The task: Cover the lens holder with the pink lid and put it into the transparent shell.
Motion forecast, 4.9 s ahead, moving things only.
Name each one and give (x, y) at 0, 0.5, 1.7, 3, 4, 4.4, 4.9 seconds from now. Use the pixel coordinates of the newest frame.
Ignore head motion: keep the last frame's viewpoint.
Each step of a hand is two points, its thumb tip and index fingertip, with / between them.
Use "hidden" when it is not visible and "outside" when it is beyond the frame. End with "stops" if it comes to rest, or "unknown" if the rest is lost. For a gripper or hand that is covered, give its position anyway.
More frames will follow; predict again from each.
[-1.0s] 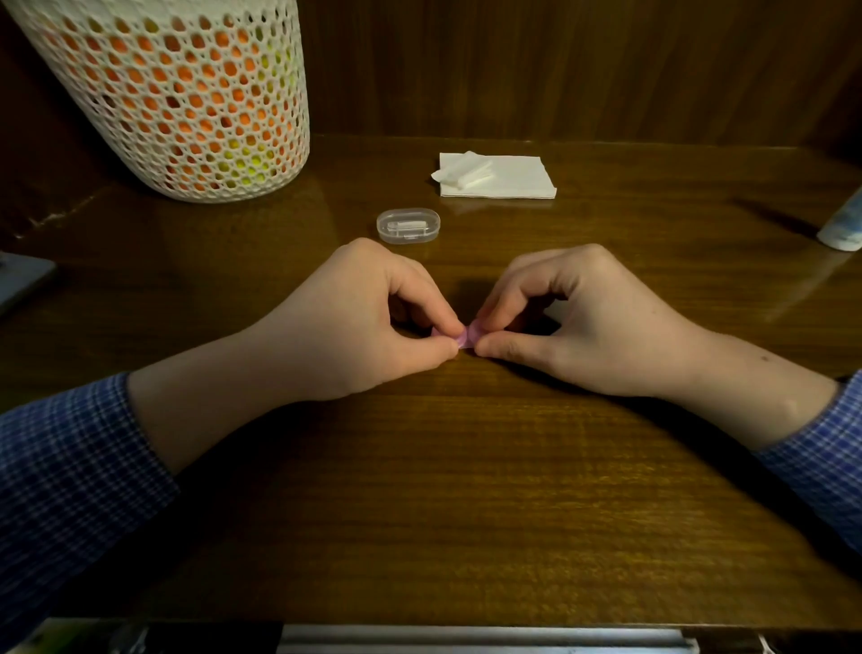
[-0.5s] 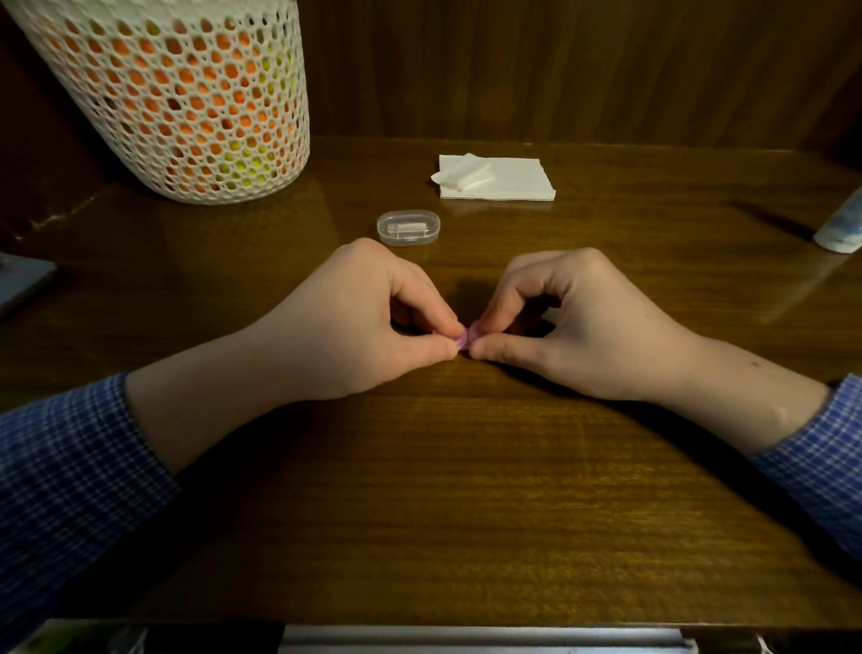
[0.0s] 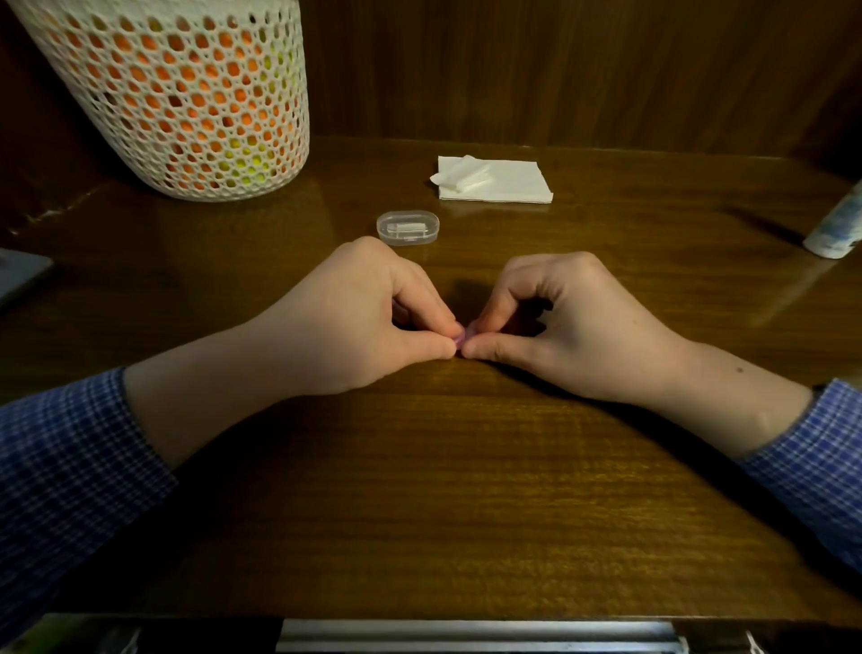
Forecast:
transparent hinged plastic shell: (407, 227) (407, 227) (407, 227) (511, 240) (506, 267) (515, 263) (445, 198)
left hand: (461, 347)/(476, 334) (457, 346)/(473, 334) (459, 338)/(469, 330) (522, 284)/(489, 210) (503, 290)/(489, 246) (494, 303)/(500, 215) (437, 230)/(419, 165)
right hand: (464, 352)/(479, 343) (473, 352)/(473, 345) (467, 348)/(471, 340) (531, 264)/(529, 233) (517, 273)/(521, 263) (568, 194)/(557, 214) (525, 257)/(525, 255)

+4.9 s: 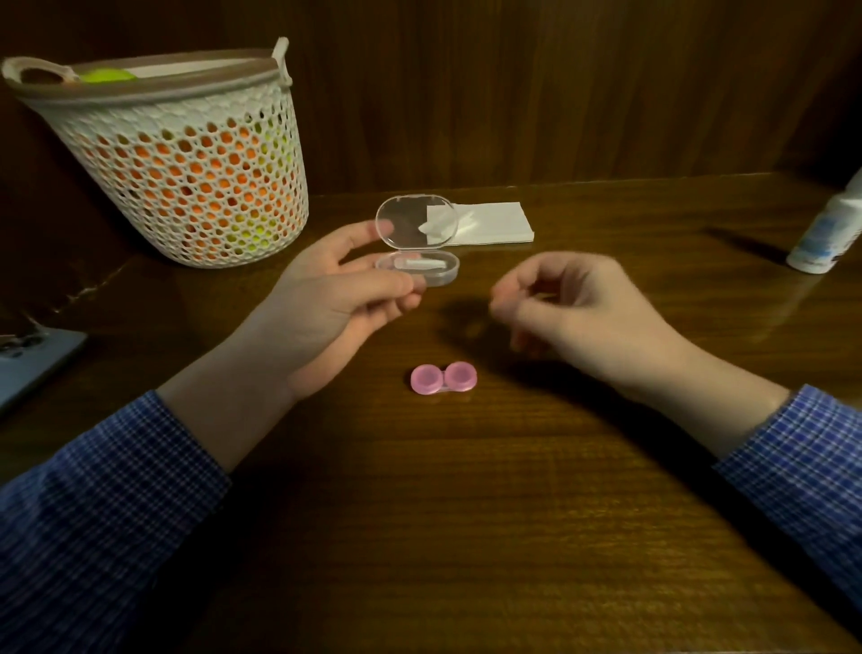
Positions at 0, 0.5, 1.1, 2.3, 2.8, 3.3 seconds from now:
pink contact lens holder: (443, 379) (445, 380) (467, 308) (473, 331) (428, 316) (398, 310)
transparent hinged plastic shell: (418, 258) (428, 283) (454, 307) (473, 327) (426, 317) (396, 311)
left hand: (408, 290)/(395, 229) (424, 326)/(403, 255) (448, 359)/(432, 277) (450, 339)/(464, 310) (436, 336)/(442, 299) (412, 323)/(409, 297)
right hand: (493, 306)/(494, 304) (459, 394)/(452, 377) (495, 307)/(479, 297) (487, 312)/(483, 306) (439, 331)/(431, 306) (412, 317)/(402, 289)

